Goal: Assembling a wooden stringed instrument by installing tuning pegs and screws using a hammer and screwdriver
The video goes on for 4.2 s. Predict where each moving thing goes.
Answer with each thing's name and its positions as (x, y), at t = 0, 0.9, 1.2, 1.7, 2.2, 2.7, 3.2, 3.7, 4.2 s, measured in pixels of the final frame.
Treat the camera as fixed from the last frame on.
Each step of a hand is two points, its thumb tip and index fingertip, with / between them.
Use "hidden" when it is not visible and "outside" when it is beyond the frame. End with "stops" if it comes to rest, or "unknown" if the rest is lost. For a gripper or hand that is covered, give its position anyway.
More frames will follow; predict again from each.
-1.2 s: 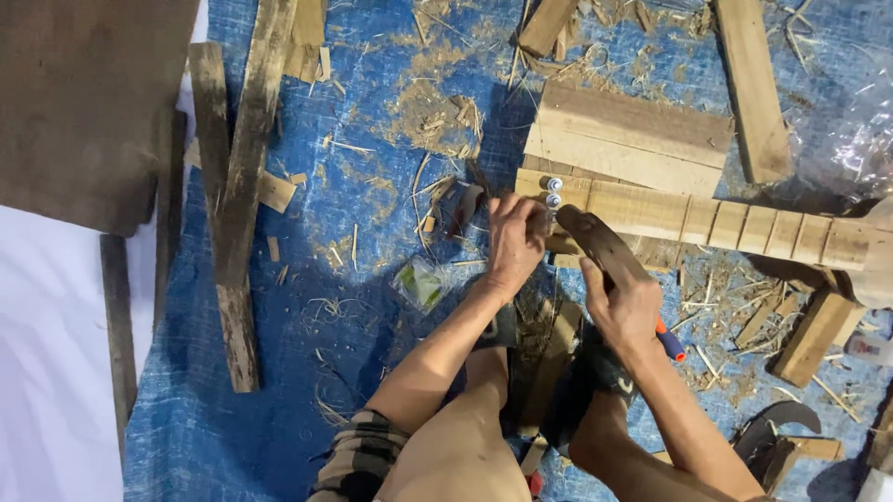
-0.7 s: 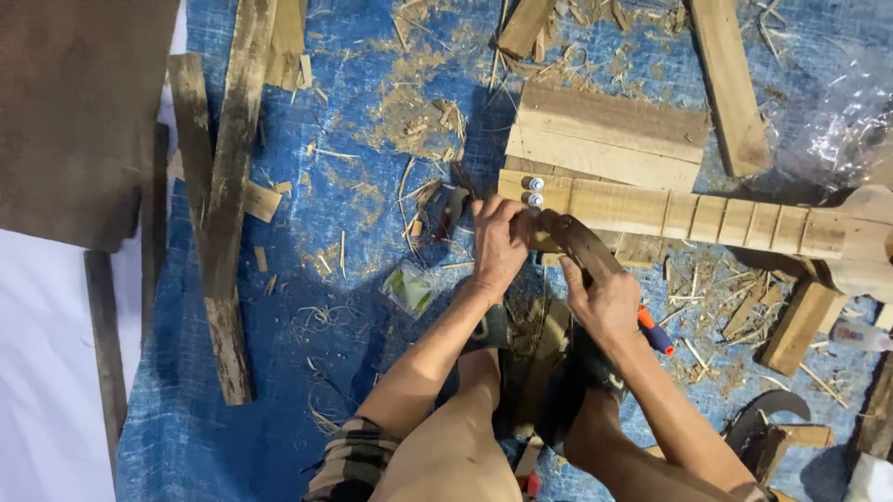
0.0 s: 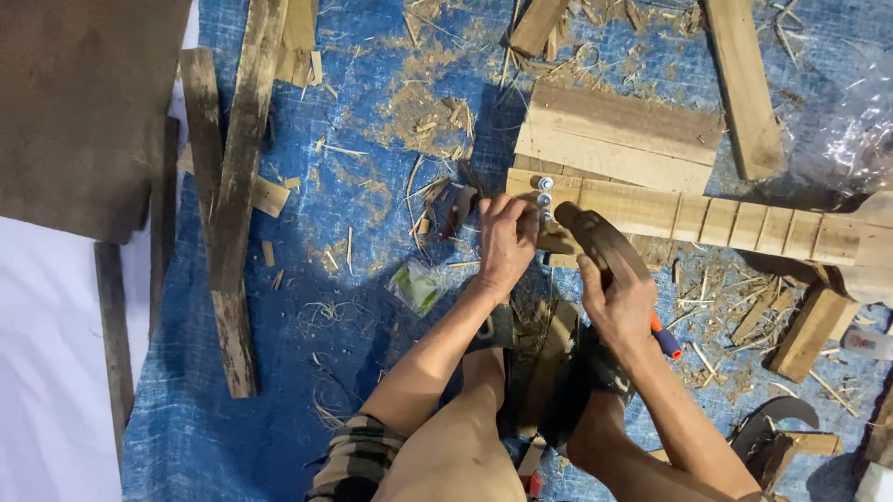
claw hammer: (603, 245) (622, 290) (619, 288) (589, 240) (578, 235) (588, 239) (584, 243) (580, 238) (589, 251)
left hand: (536, 217)/(533, 217) (541, 220)/(534, 213) (555, 227)/(534, 212) (548, 221)/(535, 212) (552, 221)/(532, 208) (552, 219)/(533, 210) (547, 220)/(533, 212) (551, 220)/(533, 213) (545, 216)/(531, 214)
right hand: (583, 256)/(587, 241) (602, 300)/(618, 281) (600, 300)/(612, 281) (571, 254)/(576, 249) (567, 253)/(578, 240) (572, 254)/(577, 245) (570, 251)/(570, 245) (570, 257)/(578, 251) (574, 261)/(575, 263)

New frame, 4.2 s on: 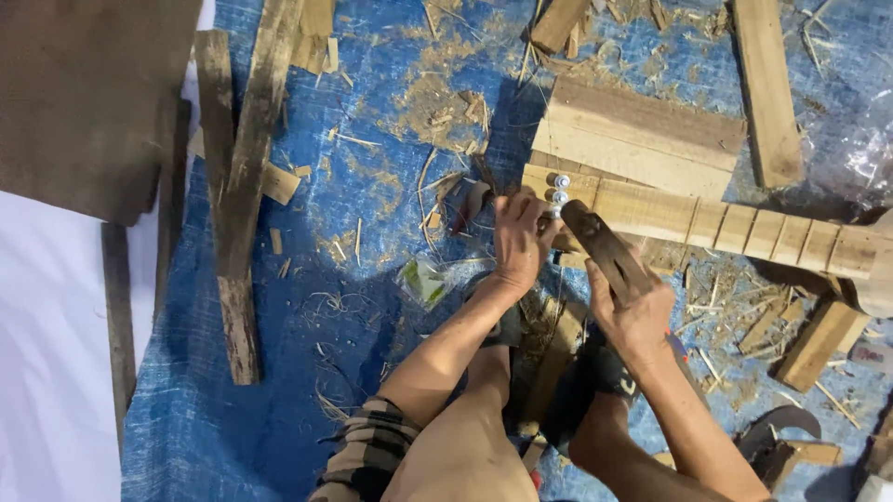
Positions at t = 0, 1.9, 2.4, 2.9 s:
claw hammer: (607, 251) hidden (680, 420) (664, 378)
left hand: (563, 214)/(549, 212) (551, 194)/(546, 159) (566, 224)/(558, 208) (575, 215)/(561, 205)

